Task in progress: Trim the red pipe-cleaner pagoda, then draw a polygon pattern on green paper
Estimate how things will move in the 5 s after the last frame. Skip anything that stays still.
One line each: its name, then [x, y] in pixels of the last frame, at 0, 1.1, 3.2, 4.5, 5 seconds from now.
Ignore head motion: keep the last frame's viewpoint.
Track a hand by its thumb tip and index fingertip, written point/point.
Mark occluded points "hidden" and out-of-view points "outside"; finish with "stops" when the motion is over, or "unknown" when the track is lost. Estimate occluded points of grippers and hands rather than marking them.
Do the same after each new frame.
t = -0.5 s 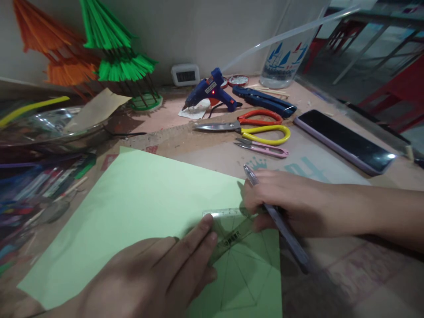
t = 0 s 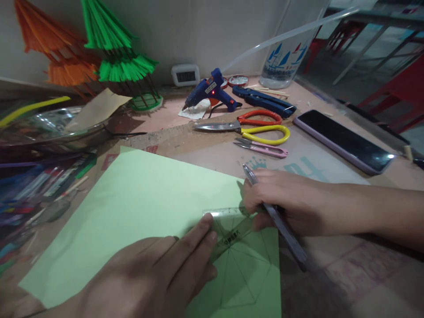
clear plastic set square: [229, 228] [229, 228] [226, 230] [229, 230] [231, 254]
purple mechanical pencil: [276, 217] [276, 215] [270, 171] [299, 142] [260, 149]
left hand: [208, 269]/[211, 236] [195, 263]/[215, 236] [185, 262]/[214, 233] [189, 272]/[220, 240] unknown
right hand: [251, 223]/[254, 219] [251, 226]/[254, 220] [214, 198]/[234, 199] [221, 172]/[242, 181] [210, 156]/[216, 166]

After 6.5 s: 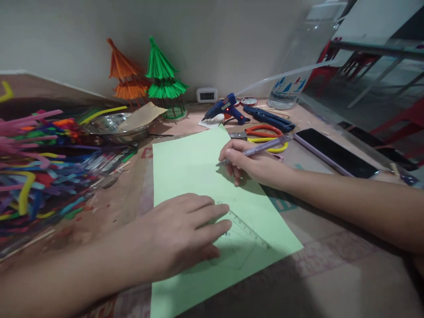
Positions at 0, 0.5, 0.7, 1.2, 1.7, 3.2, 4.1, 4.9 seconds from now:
light green paper sheet: [209, 203] [210, 213] [211, 215] [215, 210] [201, 184] [199, 173] stops
clear plastic set square: [233, 228] [221, 227] [221, 227] [221, 227] [221, 227] [220, 198] [218, 195] [218, 195]
purple mechanical pencil: [256, 149] [254, 149] [253, 151] [253, 150] [258, 152] [259, 147] [248, 188] [248, 188]
left hand: [219, 249]/[227, 231] [183, 161]/[176, 141] [184, 160]/[177, 140] [189, 155]/[184, 136] [179, 125]/[179, 119] [186, 207]/[207, 204] [186, 212]/[211, 203] [177, 213]/[207, 201]
right hand: [220, 152]/[222, 162] [219, 152]/[222, 162] [219, 153]/[222, 162] [220, 153]/[223, 164] [224, 149]/[225, 157] [222, 150]/[222, 159] [224, 202]/[217, 188] [227, 198]/[219, 185]

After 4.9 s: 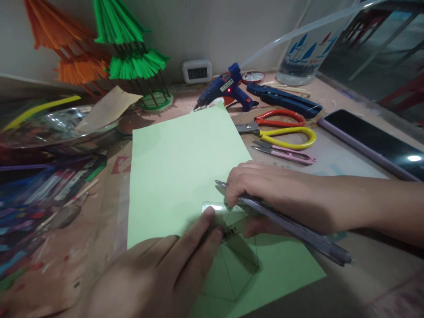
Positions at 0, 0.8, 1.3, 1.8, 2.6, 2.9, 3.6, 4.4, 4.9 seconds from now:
purple mechanical pencil: [280, 219] [279, 219] [280, 220] [280, 220] [279, 220] [279, 220] [280, 222] [279, 221] [299, 206]
left hand: [172, 263]/[215, 232] [169, 264]/[211, 232] [177, 259]/[213, 232] [186, 252]/[215, 231] [170, 263]/[222, 221] [177, 261]/[213, 232] [183, 255]/[215, 231] [176, 260]/[214, 230] [180, 255]/[214, 227]

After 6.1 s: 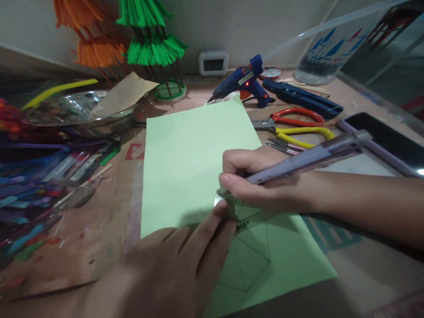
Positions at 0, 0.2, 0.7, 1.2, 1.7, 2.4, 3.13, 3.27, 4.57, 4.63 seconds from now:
clear plastic set square: [242, 216] [241, 217] [242, 216] [242, 216] [242, 216] [243, 217] [243, 217] [242, 217] [237, 238] [237, 238]
purple mechanical pencil: [295, 163] [290, 155] [284, 156] [284, 157] [286, 160] [295, 167] [292, 155] [290, 154] [293, 163] [293, 167]
left hand: [193, 253]/[231, 222] [193, 251]/[230, 221] [196, 250]/[230, 220] [190, 253]/[228, 222] [194, 251]/[229, 222] [195, 254]/[228, 223] [182, 248]/[225, 222] [182, 251]/[224, 222] [124, 156]/[144, 150] [130, 154]/[147, 148]
right hand: [217, 182]/[243, 188] [218, 177]/[245, 183] [218, 176]/[245, 184] [217, 178]/[245, 184] [217, 181]/[243, 187] [219, 184]/[245, 190] [231, 184]/[261, 186] [233, 186]/[261, 186] [277, 137]/[264, 118] [274, 139]/[263, 120]

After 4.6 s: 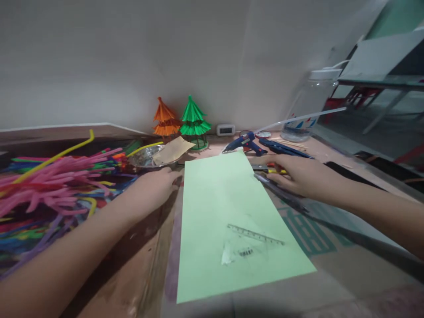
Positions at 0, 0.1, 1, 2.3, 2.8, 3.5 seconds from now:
clear plastic set square: [245, 244] [245, 244] [245, 244] hidden [255, 251] [255, 249]
purple mechanical pencil: [280, 192] [279, 194] hidden [273, 182] stops
grey eraser lump: hidden hidden [220, 191] [234, 200] hidden hidden
left hand: [173, 182]/[182, 180] [176, 182]/[183, 179] [212, 191]/[214, 170] unknown
right hand: [265, 174]/[258, 163] [263, 175]/[257, 164] [235, 197]/[230, 179] [230, 205]/[226, 202] [250, 203]/[249, 211] [249, 213]/[253, 220]

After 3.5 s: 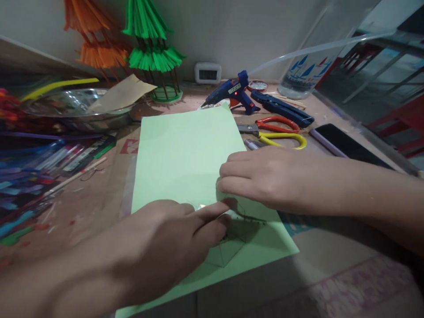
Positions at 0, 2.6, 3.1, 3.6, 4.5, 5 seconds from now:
clear plastic set square: [232, 226] [234, 224] [236, 224] [234, 224] [216, 213] [219, 220]
purple mechanical pencil: [253, 146] [253, 146] [253, 146] [253, 146] [274, 167] [234, 134]
left hand: [198, 227]/[212, 229] [204, 229]/[219, 226] [200, 230]/[216, 227] [201, 230]/[215, 232] [186, 212]/[193, 218] [209, 222]/[202, 219]
right hand: [229, 190]/[234, 198] [221, 188]/[218, 190] [223, 184]/[221, 191] [213, 184]/[208, 188] [266, 163]/[279, 161] [242, 156]/[237, 155]

